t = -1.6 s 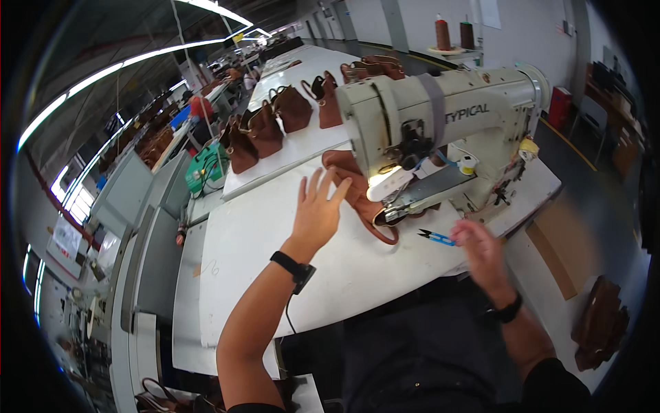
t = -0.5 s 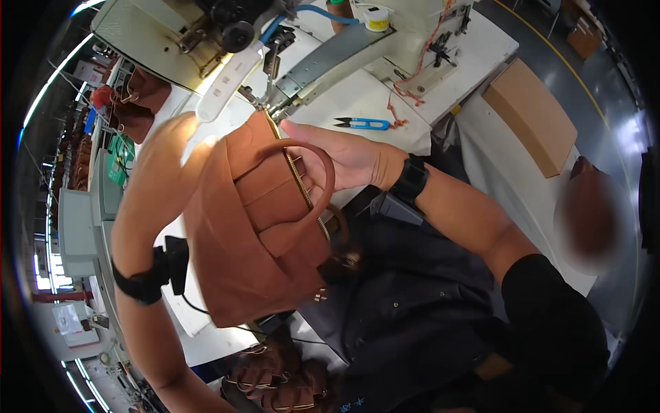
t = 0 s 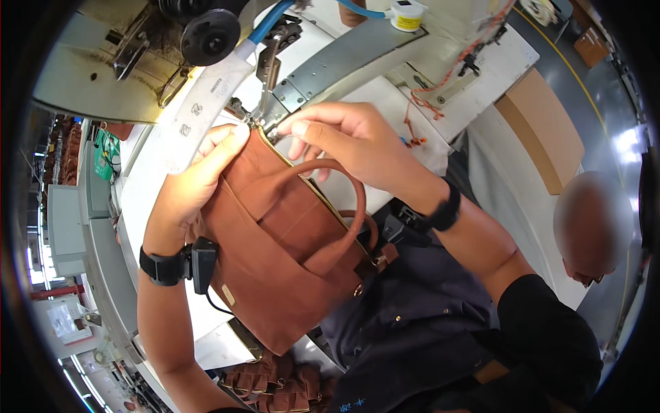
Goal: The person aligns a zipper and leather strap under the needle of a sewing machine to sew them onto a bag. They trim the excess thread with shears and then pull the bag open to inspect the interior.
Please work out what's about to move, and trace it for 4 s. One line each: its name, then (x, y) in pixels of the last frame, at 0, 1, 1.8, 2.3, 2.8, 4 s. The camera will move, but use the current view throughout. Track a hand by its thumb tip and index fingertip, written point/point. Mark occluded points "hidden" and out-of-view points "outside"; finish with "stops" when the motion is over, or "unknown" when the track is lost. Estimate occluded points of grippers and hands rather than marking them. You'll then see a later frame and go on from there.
left hand: (239, 136)/(248, 138) (253, 142)/(263, 133) (237, 130)/(242, 128) (229, 143)/(237, 141) (236, 135)/(247, 135) (240, 120)/(244, 117)
right hand: (298, 126)/(280, 130) (256, 98)/(268, 107) (407, 146)/(383, 129) (297, 160)/(280, 151) (276, 158)/(300, 182) (295, 174)/(294, 168)

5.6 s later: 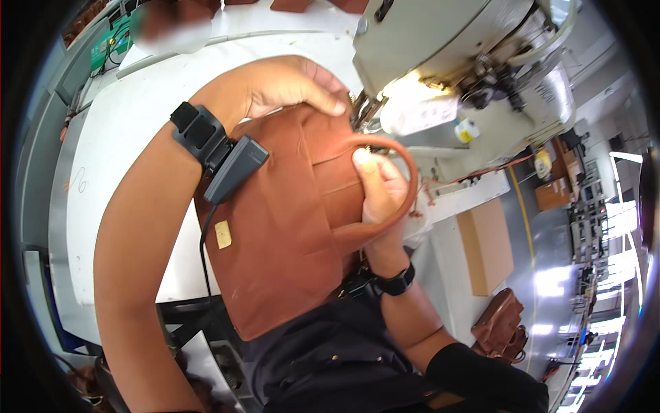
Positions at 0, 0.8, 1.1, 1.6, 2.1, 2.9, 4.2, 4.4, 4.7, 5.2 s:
brown leather handbag with zipper: (294, 212) (326, 262) (309, 268) (315, 245) (326, 241) (321, 242) (364, 229) (368, 239) (341, 229) (337, 229)
left hand: (344, 99)/(344, 96) (388, 217)/(406, 199) (387, 191)/(393, 182) (270, 222)/(244, 194) (345, 272)/(365, 240) (348, 264)/(363, 262) (345, 268)/(353, 255) (345, 275)/(348, 261) (337, 265)/(348, 260) (339, 263)/(351, 260)
right hand: (360, 155)/(347, 157) (364, 207)/(347, 207) (369, 225)/(348, 226) (360, 230)/(347, 241) (378, 246)/(363, 252) (378, 252)/(369, 265) (383, 311)/(387, 297) (363, 330)/(376, 316) (396, 283)/(383, 270) (363, 256)/(359, 277)

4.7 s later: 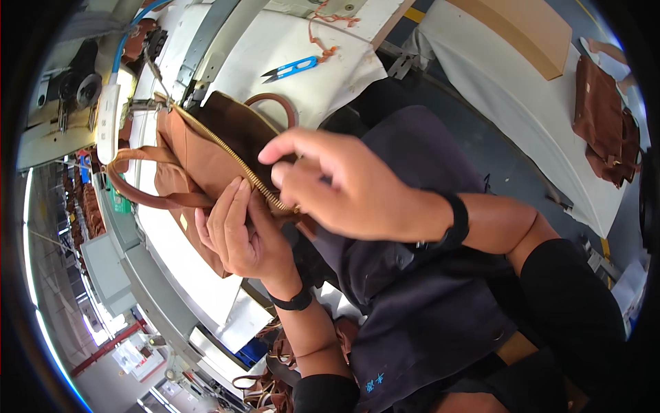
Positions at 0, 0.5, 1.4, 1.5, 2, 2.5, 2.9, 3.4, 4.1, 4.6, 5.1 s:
brown leather handbag with zipper: (211, 176) (203, 182) (190, 180) (192, 177) (191, 174) (201, 167) (198, 166) (197, 168) (186, 170) (179, 167) (176, 162)
left hand: (250, 192)/(246, 184) (253, 187)/(249, 182) (267, 186)/(197, 139) (267, 186)/(195, 137) (259, 182)/(195, 134) (264, 183)/(206, 132) (261, 181)/(204, 136) (260, 183)/(207, 138) (245, 174)/(193, 126) (236, 162)/(180, 116) (240, 162)/(183, 120)
right hand: (275, 179)/(269, 171) (245, 175)/(272, 187) (263, 174)/(276, 191) (266, 172)/(280, 190) (264, 186)/(286, 194) (273, 176)/(291, 187) (275, 182)/(294, 190) (277, 184)/(292, 190) (260, 167)/(283, 170) (248, 156)/(264, 165) (238, 148)/(253, 159)

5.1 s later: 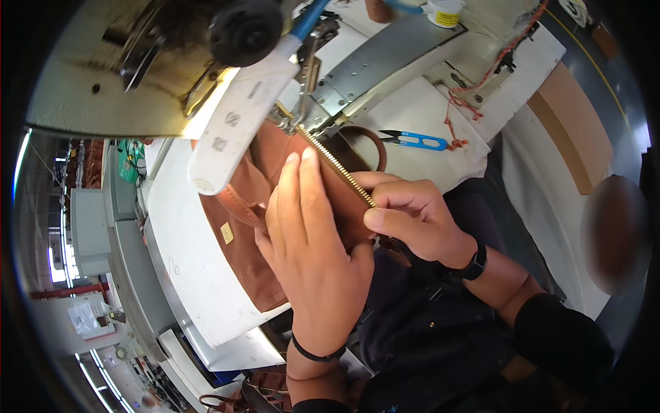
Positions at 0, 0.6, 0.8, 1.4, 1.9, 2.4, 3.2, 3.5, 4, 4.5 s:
brown leather handbag with zipper: (273, 196) (275, 197) (273, 197) (265, 190) (268, 184) (259, 187) (239, 186) (229, 185) (239, 176) (230, 183)
left hand: (350, 224)/(311, 154) (349, 222)/(323, 162) (347, 220)/(321, 158) (329, 196)/(307, 144) (329, 199)/(323, 174) (329, 199)/(321, 164) (308, 173)/(297, 152) (299, 157)/(294, 147) (295, 159)/(291, 149) (299, 160)/(298, 151)
right hand: (369, 217)/(375, 231) (365, 216)/(370, 233) (365, 213)/(368, 230) (341, 190)/(348, 207) (340, 185)/(344, 201) (339, 182)/(343, 202) (314, 148)/(313, 168) (311, 135)/(309, 158) (322, 139)/(311, 157) (313, 142)/(314, 161)

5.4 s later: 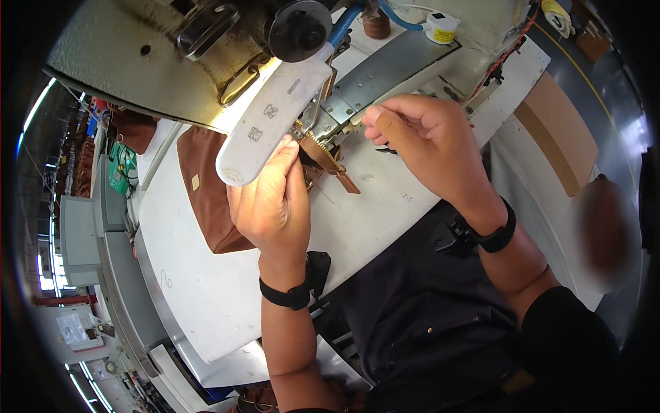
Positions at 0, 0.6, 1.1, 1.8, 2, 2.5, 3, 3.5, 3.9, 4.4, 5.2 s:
brown leather handbag with zipper: (229, 186) (232, 185) (238, 181) (242, 182) (238, 182) (230, 176) (231, 161) (233, 176) (237, 177) (236, 175) (232, 179)
right hand: (373, 117)/(367, 123) (345, 102)/(314, 105) (314, 110)/(325, 131) (313, 112)/(327, 130) (471, 11)/(435, 16) unknown

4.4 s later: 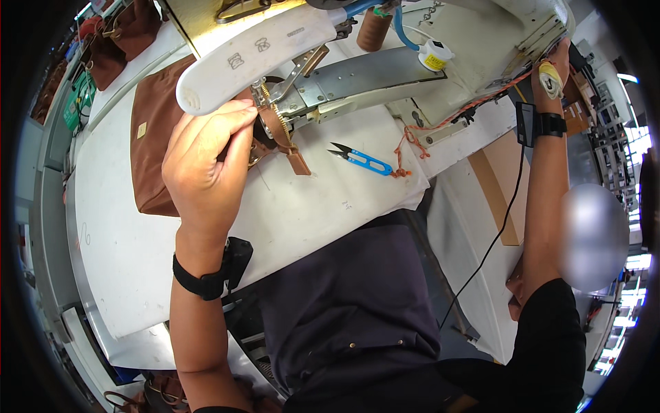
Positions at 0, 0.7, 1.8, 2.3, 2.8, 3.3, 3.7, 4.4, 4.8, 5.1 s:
brown leather handbag with zipper: (186, 129) (180, 132) (185, 135) (168, 129) (169, 119) (186, 145) (203, 148) (218, 205) (244, 232) (262, 232)
left hand: (245, 122)/(248, 114) (244, 121)/(247, 114) (244, 126)/(247, 118) (244, 136)/(246, 130) (253, 129)/(255, 121) (217, 88)/(229, 80) (228, 84)/(238, 60) (228, 109)/(234, 113) (241, 118)/(248, 125) (236, 110)/(243, 116)
right hand: (546, 35)/(548, 34) (560, 40)/(548, 35) (557, 36)/(541, 40) (557, 36)/(538, 28) (553, 19)/(539, 20) (550, 107)/(532, 88) (333, 107)/(306, 100) (307, 120)/(321, 109) (314, 131)/(316, 126) (321, 69)/(326, 69)

